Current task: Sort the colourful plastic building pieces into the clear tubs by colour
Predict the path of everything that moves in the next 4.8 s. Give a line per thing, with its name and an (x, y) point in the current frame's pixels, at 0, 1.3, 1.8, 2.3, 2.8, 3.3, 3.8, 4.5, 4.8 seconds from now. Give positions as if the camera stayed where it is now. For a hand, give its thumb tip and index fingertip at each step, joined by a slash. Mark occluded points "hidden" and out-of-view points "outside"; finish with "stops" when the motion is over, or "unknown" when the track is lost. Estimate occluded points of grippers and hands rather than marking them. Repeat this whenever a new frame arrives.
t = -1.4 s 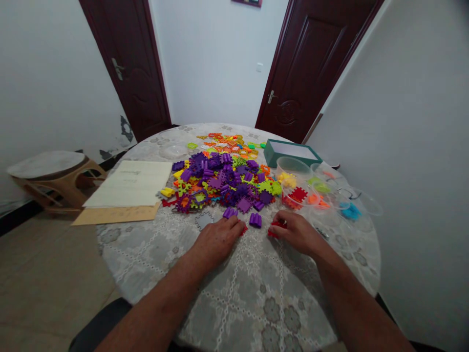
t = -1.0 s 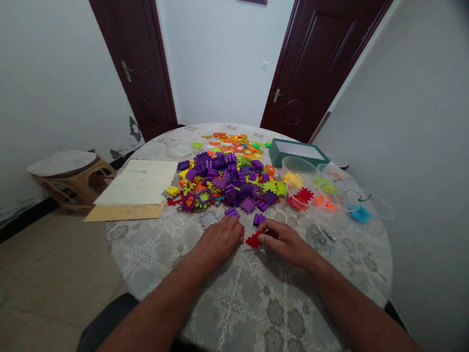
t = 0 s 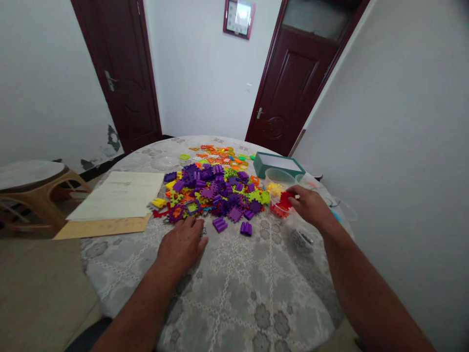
grey toothed piece: (203, 231) (208, 225) (217, 224) (248, 220) (306, 232) (297, 240) (297, 240) hidden hidden
purple ridged block: (246, 229) (234, 233) (245, 239) (268, 226) (321, 231) (244, 232) (227, 228) (251, 191) (274, 161)
purple ridged block: (220, 224) (220, 224) (220, 224) (220, 224) (223, 226) (219, 220) (222, 229) (250, 191) (273, 161)
left hand: (203, 238)/(204, 226) (211, 224)/(210, 217) (215, 224)/(215, 217) (224, 229)/(225, 224) (219, 234)/(224, 223) (220, 229)/(219, 212) (226, 237)/(226, 221) (216, 230)/(218, 223) (213, 234)/(215, 235)
right hand: (291, 198)/(287, 195) (241, 243)/(229, 226) (237, 234)/(236, 231) (258, 226)/(258, 226) (312, 229)/(312, 227) (239, 220)/(235, 219) (228, 216)/(221, 221) (252, 192)/(247, 189) (271, 160)/(272, 158)

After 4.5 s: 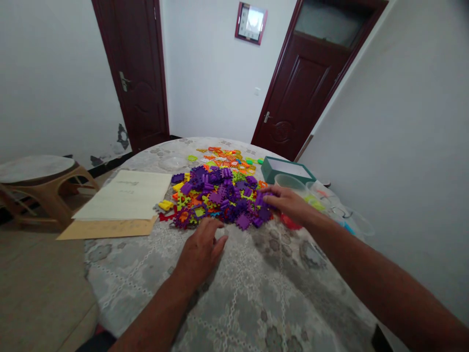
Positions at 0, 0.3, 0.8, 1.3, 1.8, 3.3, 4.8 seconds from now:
purple ridged block: (262, 198) (284, 166) hidden hidden hidden hidden hidden
purple ridged block: (261, 198) (284, 166) hidden hidden hidden hidden hidden
bunch of purple toothed pieces: hidden hidden hidden hidden (260, 230) (261, 229) (219, 235)
left hand: (225, 237)/(226, 230) (220, 241)/(222, 243) (221, 242)/(223, 243) (222, 245)/(224, 242) (222, 248)/(224, 244) (222, 248)/(224, 247) (226, 228)/(224, 227)
right hand: (263, 199)/(258, 194) (282, 165)/(282, 163) (280, 164)/(280, 159) (266, 228)/(253, 225) (260, 234)/(257, 228) (264, 226)/(265, 227) (241, 231)/(240, 219)

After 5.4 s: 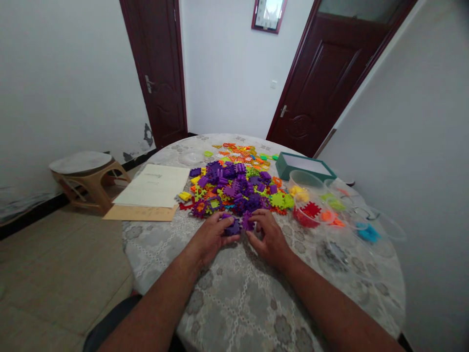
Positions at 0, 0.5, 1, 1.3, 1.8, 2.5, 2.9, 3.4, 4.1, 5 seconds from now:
bunch of purple toothed pieces: (233, 225) (234, 226) (231, 223) (231, 222) (232, 221) (232, 221) (239, 227) (246, 229) (246, 228) (250, 230)
left hand: (236, 219)/(234, 217) (238, 229)/(233, 214) (236, 224)/(229, 211) (235, 225)/(228, 210) (238, 225)/(230, 209) (238, 229)/(234, 206) (242, 235)/(240, 212) (243, 234)/(241, 217) (245, 233)/(241, 214) (246, 222)/(247, 215)
right hand: (250, 233)/(249, 221) (251, 230)/(248, 215) (260, 223)/(257, 214) (264, 218)/(259, 214) (244, 245)/(235, 243) (247, 239)/(239, 229) (248, 229)/(245, 224) (253, 223)/(252, 225) (244, 233)/(247, 231) (243, 238)/(241, 226)

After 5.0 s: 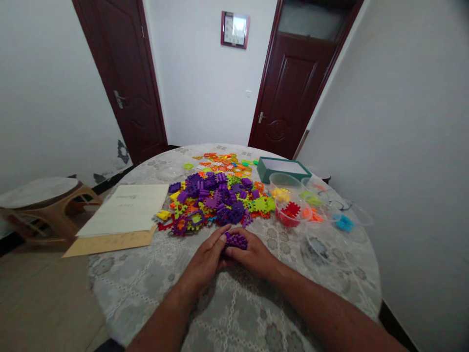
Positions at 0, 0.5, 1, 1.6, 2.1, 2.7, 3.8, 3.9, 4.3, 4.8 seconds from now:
bunch of purple toothed pieces: (235, 241) (244, 238) (284, 162) (277, 170) hidden hidden hidden hidden hidden hidden
left hand: (228, 234)/(231, 226) (220, 229)/(227, 226) (216, 231)/(224, 234) (218, 235)/(227, 240) (218, 231)/(227, 236) (221, 233)/(216, 227) (225, 249)/(229, 239) (223, 248)/(228, 240) (218, 247)/(223, 244) (211, 254)/(222, 230)
right hand: (227, 251)/(225, 238) (234, 242)/(235, 235) (276, 163)/(279, 163) (274, 161)/(276, 160) (242, 193)/(248, 188) (234, 218)/(240, 211) (249, 238)/(248, 228) (249, 236)/(250, 228) (245, 243)/(242, 234) (245, 249)/(237, 242)

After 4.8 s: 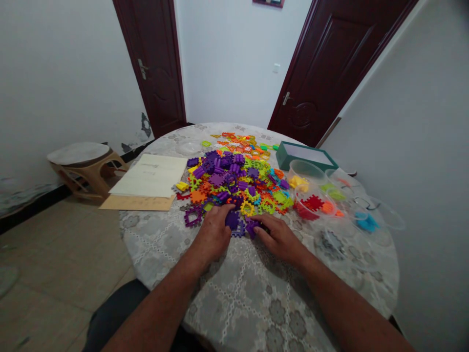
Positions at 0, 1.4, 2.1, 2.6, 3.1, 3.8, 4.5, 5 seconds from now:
stack of purple toothed pieces: (237, 223) (241, 222) (222, 209) (226, 210) (239, 223) (248, 229) (282, 195) (301, 145)
left hand: (223, 227)/(236, 208) (245, 231)/(247, 211) (225, 210)/(222, 197) (228, 211)/(225, 200) (243, 231)/(241, 210) (242, 239)/(246, 203) (247, 231)/(249, 214) (192, 208)/(192, 200)
right hand: (257, 229)/(249, 220) (250, 226)/(242, 215) (241, 242)/(235, 227) (243, 240)/(239, 226) (245, 235)/(241, 220) (245, 236)/(244, 228) (281, 194)/(279, 190) (297, 136)/(300, 135)

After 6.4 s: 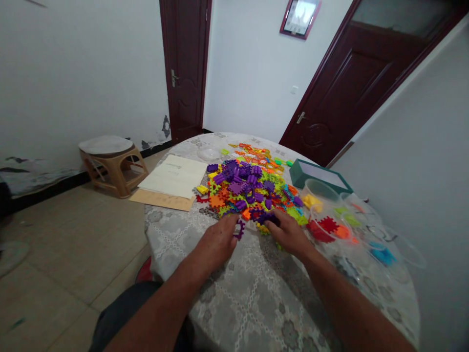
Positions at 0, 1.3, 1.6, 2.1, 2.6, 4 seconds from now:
purple square frame piece: (237, 229) (256, 233) (266, 235) (274, 237) (327, 166) hidden
dark purple toothed piece: (269, 218) (258, 232) (267, 233) (275, 236) (328, 166) hidden
left hand: (233, 239)/(242, 221) (259, 235)/(259, 226) (262, 229)/(263, 221) (269, 229)/(267, 226) (268, 233)/(264, 235) (266, 234)/(263, 233)
right hand: (266, 222)/(269, 225) (260, 234)/(256, 227) (267, 234)/(267, 230) (277, 239)/(270, 228) (324, 168)/(325, 163) (275, 242)/(274, 224)

